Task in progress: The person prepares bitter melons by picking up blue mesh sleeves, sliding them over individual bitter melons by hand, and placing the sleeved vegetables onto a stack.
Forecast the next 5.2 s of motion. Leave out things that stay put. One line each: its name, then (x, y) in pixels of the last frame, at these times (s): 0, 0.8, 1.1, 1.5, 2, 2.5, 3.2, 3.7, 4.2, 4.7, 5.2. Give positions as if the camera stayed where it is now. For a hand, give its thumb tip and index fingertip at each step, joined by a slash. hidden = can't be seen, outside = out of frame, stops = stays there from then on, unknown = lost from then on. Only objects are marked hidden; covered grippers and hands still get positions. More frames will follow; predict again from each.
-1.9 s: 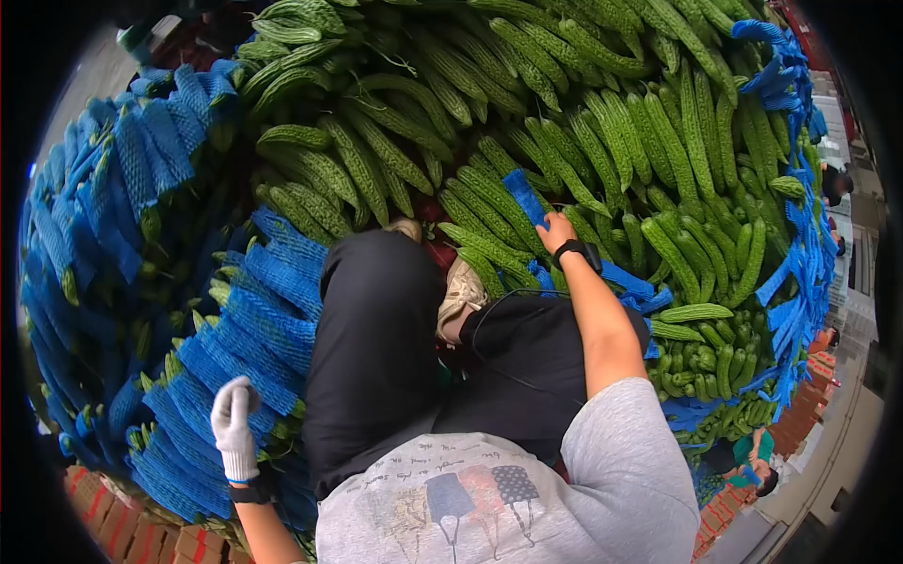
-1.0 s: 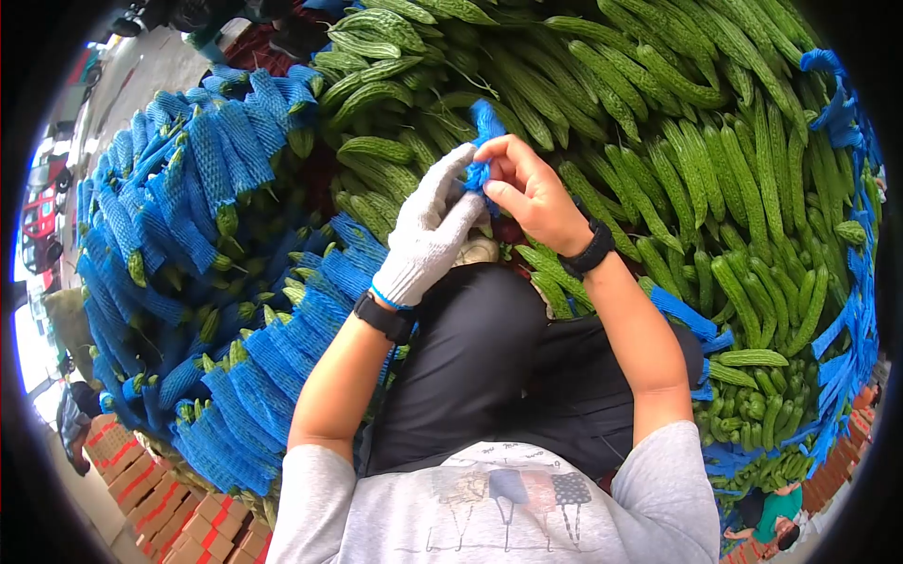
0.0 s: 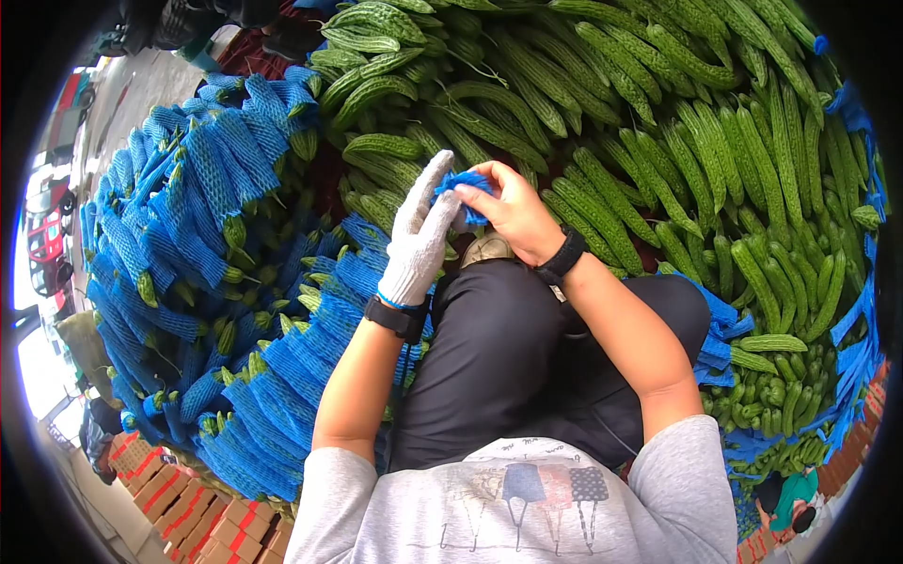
blue foam mesh sleeve: (466, 195) (456, 165) (411, 166) (382, 206) (368, 256) (341, 322) (635, 451) (784, 471) (716, 505) (648, 556) outside
green bitter melon: (491, 133) (491, 133) (491, 133) (491, 133) (482, 132) (635, 119) (861, 301) (791, 477) (722, 512) (651, 563) outside
left hand: (455, 193)/(446, 159) (462, 221)/(462, 216) (432, 178)/(428, 163) (355, 166)/(392, 142) (359, 223)/(360, 202) (392, 300)/(378, 197) (699, 412)/(735, 366) (710, 479)/(740, 484) (672, 497)/(693, 497) (746, 514)/(750, 481) (777, 383)/(770, 360)
right hand: (463, 184)/(462, 179) (409, 243)/(412, 226) (457, 218)/(446, 199) (457, 200)/(452, 188) (496, 152)/(503, 126) (648, 89)/(624, 94) (746, 438)/(751, 427) (813, 476)/(813, 474) (698, 516)/(733, 518) (661, 557)/(660, 555) outside

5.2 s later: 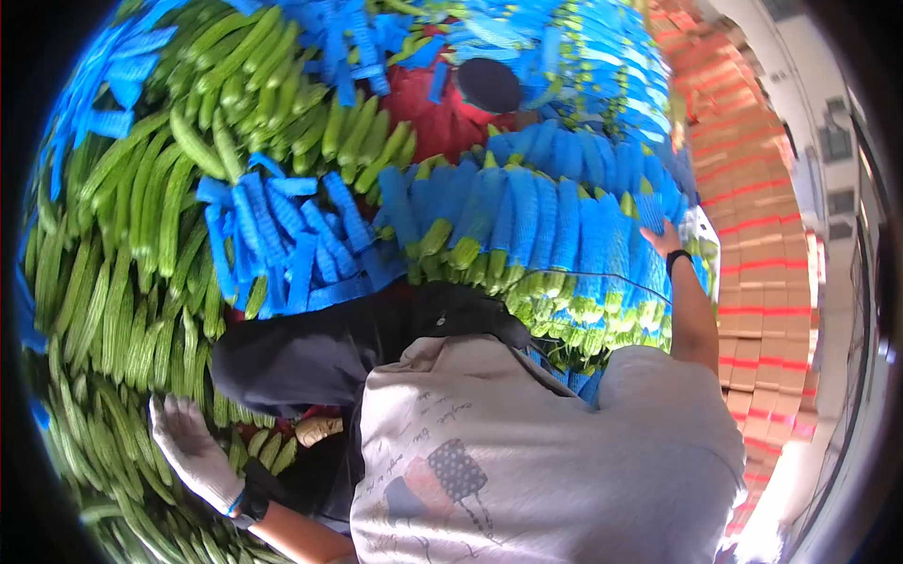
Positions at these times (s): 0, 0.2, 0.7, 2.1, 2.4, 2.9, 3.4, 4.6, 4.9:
blue foam mesh sleeve: hidden hidden (294, 266) (175, 532) (208, 545) (210, 535) (222, 521) (216, 523) (234, 512)
green bitter melon: hidden hidden hidden hidden hidden hidden hidden (175, 381) (184, 364)
left hand: (155, 434)/(155, 402) (165, 467)/(161, 436) (223, 531)/(218, 514) (204, 547)/(189, 542) (212, 540)/(193, 544) (216, 535)/(196, 535) (236, 530)/(221, 535) (203, 542)/(184, 507) (228, 500)/(216, 504)
right hand: (640, 231)/(664, 216) (618, 185)/(628, 169) (312, 266)/(311, 266) (216, 539)/(193, 531) (214, 536)/(209, 530) (215, 541)/(208, 529) (209, 522)/(210, 509) (191, 365)/(183, 364) (193, 340)/(183, 342)

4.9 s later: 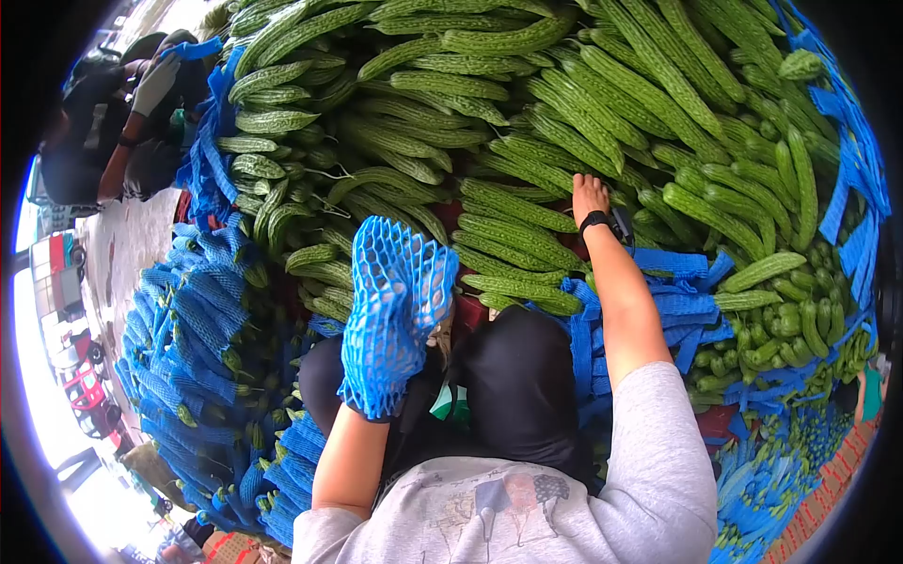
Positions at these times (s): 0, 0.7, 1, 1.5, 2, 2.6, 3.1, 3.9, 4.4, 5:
blue foam mesh sleeve: (391, 310) (415, 410) (366, 468) (343, 484) (362, 436) (332, 384) (278, 387) outside (421, 532) hidden
green bitter melon: (553, 166) (574, 178) (465, 341) (356, 378) (373, 388) (340, 364) (266, 360) outside (415, 535) hidden
left hand: (415, 309)/(398, 261) (450, 411)/(448, 315) (405, 457)/(360, 391) (373, 455)/(327, 421) (385, 437)/(358, 415) (294, 444)/(296, 416) (209, 464)/(213, 426) outside (420, 530)/(413, 536) (401, 493)/(407, 491)
right hand: (580, 194)/(581, 177) (504, 249)/(513, 205) (381, 448)/(381, 390) (356, 499)/(383, 477) (360, 354)/(365, 344) (482, 310)/(527, 261) (364, 456)/(333, 410) (463, 312)/(461, 296) (456, 293)/(469, 290) (493, 272)/(495, 267)

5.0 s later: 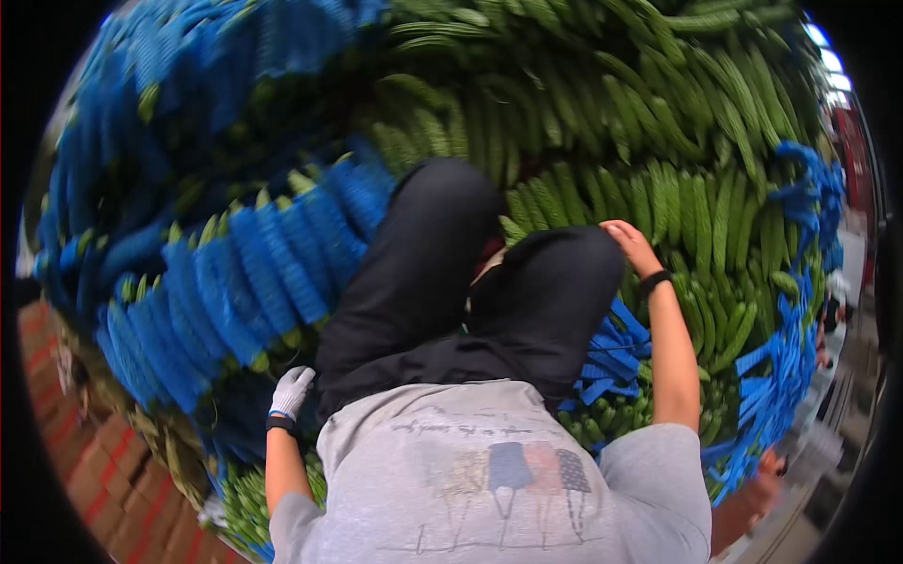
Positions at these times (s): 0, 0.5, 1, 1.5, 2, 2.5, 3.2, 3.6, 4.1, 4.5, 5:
blue foam mesh sleeve: hidden (604, 298) (604, 298) (608, 298) (637, 280) (700, 208) (646, 216) (659, 203) (611, 172) (618, 157) (567, 161)
left hand: (309, 371)/(310, 373) (333, 190)/(334, 187) (744, 287)/(724, 254) (723, 363)/(720, 332) (710, 391)/(714, 368) (662, 239)/(657, 199) (620, 224)/(619, 185) (636, 249)/(664, 248) (596, 207)/(613, 175) (641, 118)/(648, 140) (569, 140)/(569, 132)
right hand: (610, 227)/(601, 226) (587, 298)/(595, 294) (602, 306)/(604, 303) (599, 309)/(603, 305) (635, 288)/(634, 287) (682, 233)/(704, 225) (671, 209)/(670, 200) (654, 193)/(653, 203) (632, 225)/(653, 220) (666, 219)/(649, 215) (558, 252)/(575, 245)

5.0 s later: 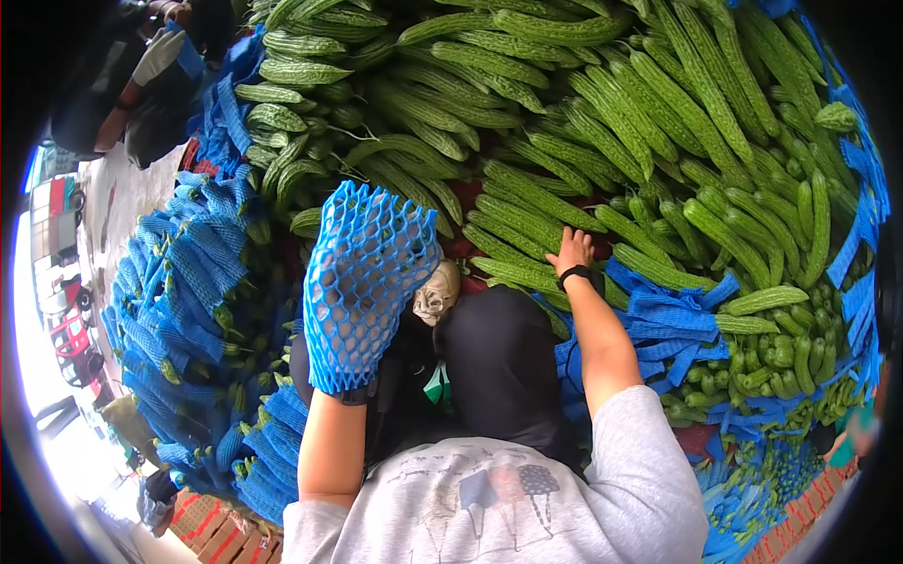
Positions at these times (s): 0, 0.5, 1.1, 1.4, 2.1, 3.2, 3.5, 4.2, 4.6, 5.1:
blue foam mesh sleeve: (363, 282) (372, 303) (340, 469) (346, 443) (333, 431) outside outside outside hidden hidden
green bitter melon: (531, 226) (572, 170) (373, 249) (396, 223) (371, 351) outside outside outside hidden hidden
left hand: (334, 275)/(351, 240) (398, 299)/(379, 219) (358, 483)/(347, 397) (393, 414)/(381, 379) (354, 465)/(342, 467) (379, 240)/(417, 227) (434, 248)/(462, 239) (430, 231)/(442, 225) (410, 250)/(426, 243) (350, 347)/(360, 313)
right hand: (551, 255)/(568, 232) (571, 231)/(576, 209) (422, 397)/(413, 329) (329, 425)/(327, 427) (311, 357)/(251, 315) outside outside outside (602, 539)/(609, 538) (652, 316)/(664, 309)

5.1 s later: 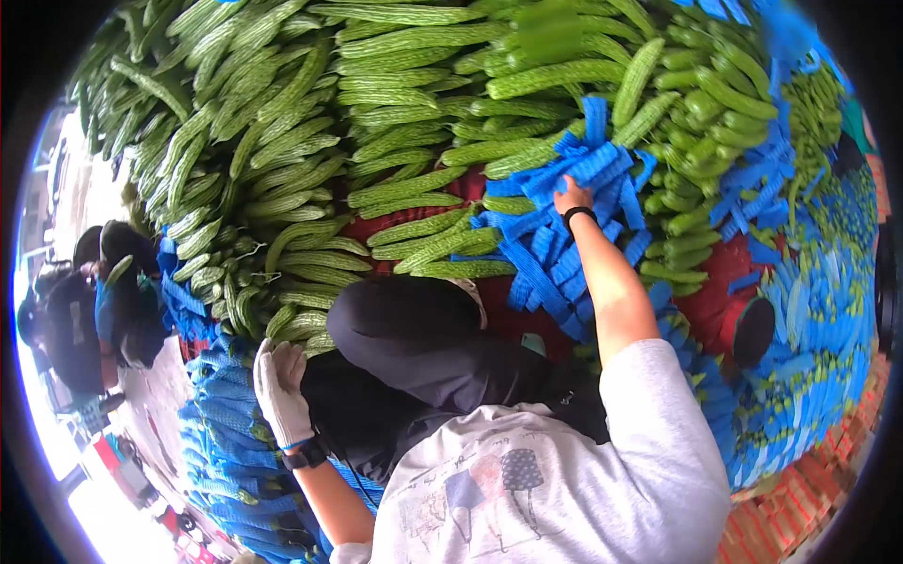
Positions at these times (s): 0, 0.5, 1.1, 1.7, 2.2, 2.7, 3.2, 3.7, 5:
blue foam mesh sleeve: (564, 180) (496, 200) (299, 323) (275, 373) (288, 342) (309, 279) (258, 301) (277, 324) (268, 455)
green bitter melon: (406, 186) (406, 186) (406, 186) (406, 186) (406, 186) (406, 186) (406, 186) (406, 186) (296, 219)
left hand: (262, 359)/(267, 340) (295, 289)/(294, 263) (321, 395)/(273, 322) (274, 389)/(228, 351) (387, 421)/(362, 420) (340, 318)/(338, 305) (290, 288)/(274, 261) (255, 301)/(257, 276) (263, 426)/(250, 395)
right hand: (555, 192)/(565, 178) (502, 177)/(506, 172) (305, 333)/(295, 321) (285, 397)/(281, 357) (306, 315)/(301, 293) (292, 373)/(272, 362) (301, 381)/(286, 374) (415, 190)/(407, 178) (239, 435)/(239, 427)

